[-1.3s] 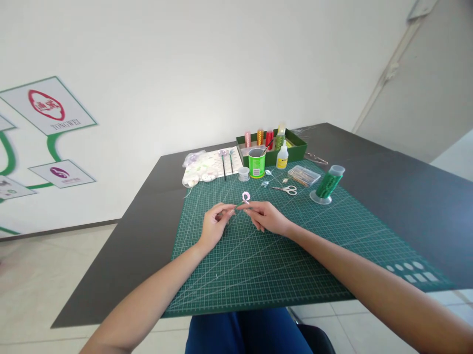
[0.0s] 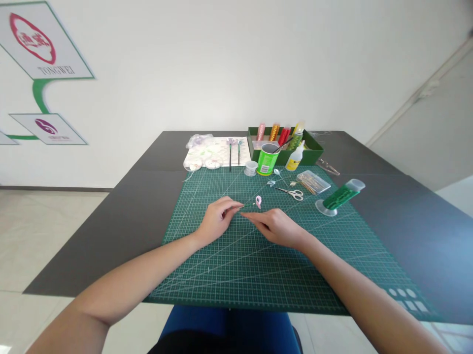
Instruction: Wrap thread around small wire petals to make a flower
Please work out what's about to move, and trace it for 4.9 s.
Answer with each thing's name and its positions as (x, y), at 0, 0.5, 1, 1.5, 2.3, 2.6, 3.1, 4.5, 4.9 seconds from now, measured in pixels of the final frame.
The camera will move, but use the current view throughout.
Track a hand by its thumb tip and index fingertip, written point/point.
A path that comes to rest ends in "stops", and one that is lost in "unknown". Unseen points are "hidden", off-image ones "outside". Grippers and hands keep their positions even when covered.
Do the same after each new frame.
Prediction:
small pink-and-white wire flower with green thread-wrapped stem: (258, 202) (262, 207) (267, 222) (268, 227) (269, 219) (270, 215) (266, 202) (258, 195) (258, 196)
left hand: (239, 208)/(245, 207) (241, 212)/(249, 212) (242, 219)/(253, 220) (244, 222)/(252, 223) (244, 220)/(254, 219) (243, 218)/(255, 217) (240, 212)/(251, 209) (235, 205)/(245, 202) (236, 206)/(245, 203)
right hand: (253, 222)/(240, 216) (256, 221)/(246, 221) (265, 208)/(252, 207) (265, 201)/(253, 198) (260, 205)/(249, 200) (260, 206)/(250, 200) (259, 208)/(250, 208) (258, 234)/(247, 236) (260, 237)/(246, 239)

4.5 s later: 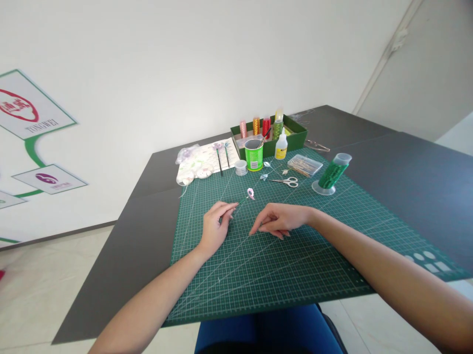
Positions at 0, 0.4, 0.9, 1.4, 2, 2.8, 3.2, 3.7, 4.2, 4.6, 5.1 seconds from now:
small pink-and-white wire flower with green thread-wrapped stem: (251, 194) (251, 195) (260, 204) (269, 219) (272, 224) (270, 217) (268, 213) (267, 211) (266, 210) (264, 209) (262, 208)
left hand: (231, 210)/(240, 204) (232, 211)/(241, 205) (234, 218)/(249, 212) (239, 224)/(254, 219) (241, 226)/(256, 222) (240, 223)/(255, 218) (240, 221)/(252, 217) (241, 221)/(253, 212) (239, 221)/(253, 214) (240, 219)/(251, 214) (239, 219)/(248, 214)
right hand: (260, 232)/(251, 237) (261, 235)/(250, 241) (263, 223)/(249, 229) (262, 210)/(248, 212) (261, 203)/(247, 202) (258, 207)/(247, 206) (259, 209)/(246, 208) (259, 209)/(248, 210) (261, 212)/(248, 212) (260, 211)/(247, 211) (263, 196)/(252, 197)

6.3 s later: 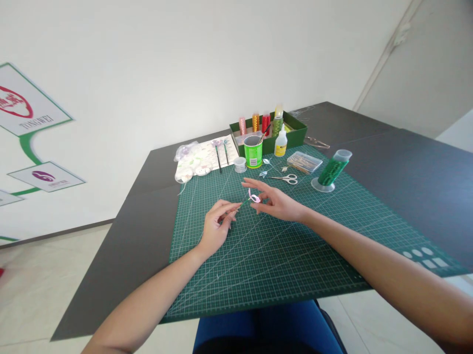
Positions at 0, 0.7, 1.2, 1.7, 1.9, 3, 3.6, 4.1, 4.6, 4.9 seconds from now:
small pink-and-white wire flower with green thread-wrapped stem: (253, 197) (247, 190) (247, 189) (247, 189) (250, 192) hidden (271, 215) (273, 219) (270, 214) (266, 209)
left hand: (236, 212)/(242, 204) (233, 209)/(238, 200) (233, 208)/(238, 199) (233, 208)/(238, 199) (235, 209)/(241, 201) (239, 216)/(252, 211) (241, 221)/(257, 217) (242, 223)/(258, 219) (241, 221)/(255, 216) (238, 218)/(252, 213)
right hand: (253, 206)/(243, 178) (251, 201)/(239, 201) (251, 211)/(236, 208) (252, 215)/(236, 213) (253, 216)/(236, 213) (255, 208)/(240, 208) (261, 194)/(247, 195) (261, 191)/(248, 192) (258, 195)/(247, 194) (257, 198)/(247, 199)

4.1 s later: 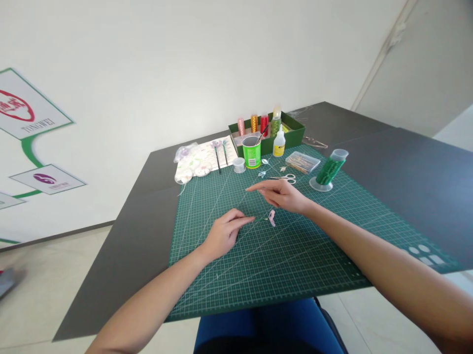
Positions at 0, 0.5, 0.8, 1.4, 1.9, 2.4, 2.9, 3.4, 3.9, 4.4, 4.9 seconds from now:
small pink-and-white wire flower with green thread-wrapped stem: (271, 218) (269, 213) (265, 209) (256, 199) (243, 186) (240, 184) (245, 187) (249, 192) (258, 205) (265, 211) (265, 209)
left hand: (241, 223)/(257, 219) (240, 221)/(254, 216) (237, 218)/(250, 212) (232, 212)/(243, 205) (226, 201)/(234, 196) (224, 201)/(232, 194) (226, 202)/(236, 196) (228, 204)/(239, 198) (230, 213)/(245, 207) (235, 215)/(251, 212) (238, 213)/(252, 210)
right hand: (259, 191)/(247, 192) (257, 195)/(246, 195) (256, 198)/(246, 199) (255, 202)/(249, 207) (255, 206)/(248, 207) (249, 214)/(243, 215) (249, 218)/(243, 220) (258, 211)/(248, 212) (265, 202)/(250, 194) (265, 200)/(251, 188) (264, 204)/(251, 190)

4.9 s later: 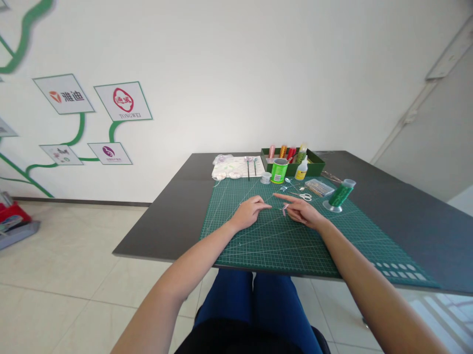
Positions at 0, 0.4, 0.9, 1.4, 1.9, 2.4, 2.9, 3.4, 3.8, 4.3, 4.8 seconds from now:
small pink-and-white wire flower with green thread-wrapped stem: (285, 208) (283, 203) (280, 196) (274, 190) (271, 189) (272, 192) (276, 200) (278, 204) (279, 207) (282, 214) (285, 218)
left hand: (263, 207)/(274, 208) (264, 204)/(273, 204) (261, 201)/(270, 198) (257, 198)/(264, 196) (255, 198)/(262, 196) (255, 199)/(263, 198) (258, 203)/(265, 203) (258, 205)/(267, 206) (259, 206)/(268, 208) (261, 210)/(270, 213) (265, 213)/(273, 216)
right hand: (285, 205)/(274, 196) (280, 207)/(271, 199) (279, 209)/(270, 204) (278, 211)/(269, 210) (279, 212)/(270, 213) (282, 213)/(275, 216) (284, 211)/(279, 214) (287, 207)/(281, 208) (287, 207)/(274, 200) (292, 201)/(280, 189) (295, 196)/(285, 187)

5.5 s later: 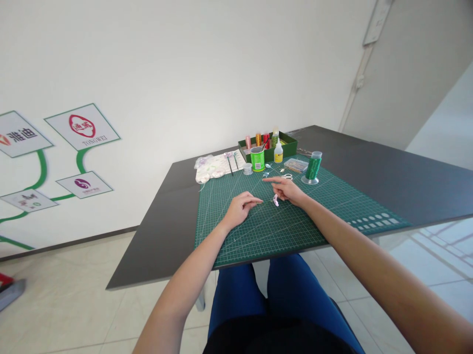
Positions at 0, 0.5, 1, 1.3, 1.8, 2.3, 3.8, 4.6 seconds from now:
small pink-and-white wire flower with green thread-wrapped stem: (276, 200) (267, 188) (251, 175) (245, 173) (240, 174) (244, 175) (241, 176) (249, 181)
left hand: (256, 202)/(263, 203) (253, 198)/(259, 191) (246, 195)/(246, 183) (243, 195)/(242, 183) (241, 193)/(240, 183) (243, 195)/(242, 185) (241, 194)/(239, 184) (240, 197)/(244, 189)
right hand: (270, 186)/(262, 181) (268, 188)/(260, 186) (268, 191)/(262, 194) (269, 192)/(264, 196) (275, 180)/(276, 176) (277, 183)/(275, 173) (245, 197)/(244, 186) (251, 196)/(245, 196)

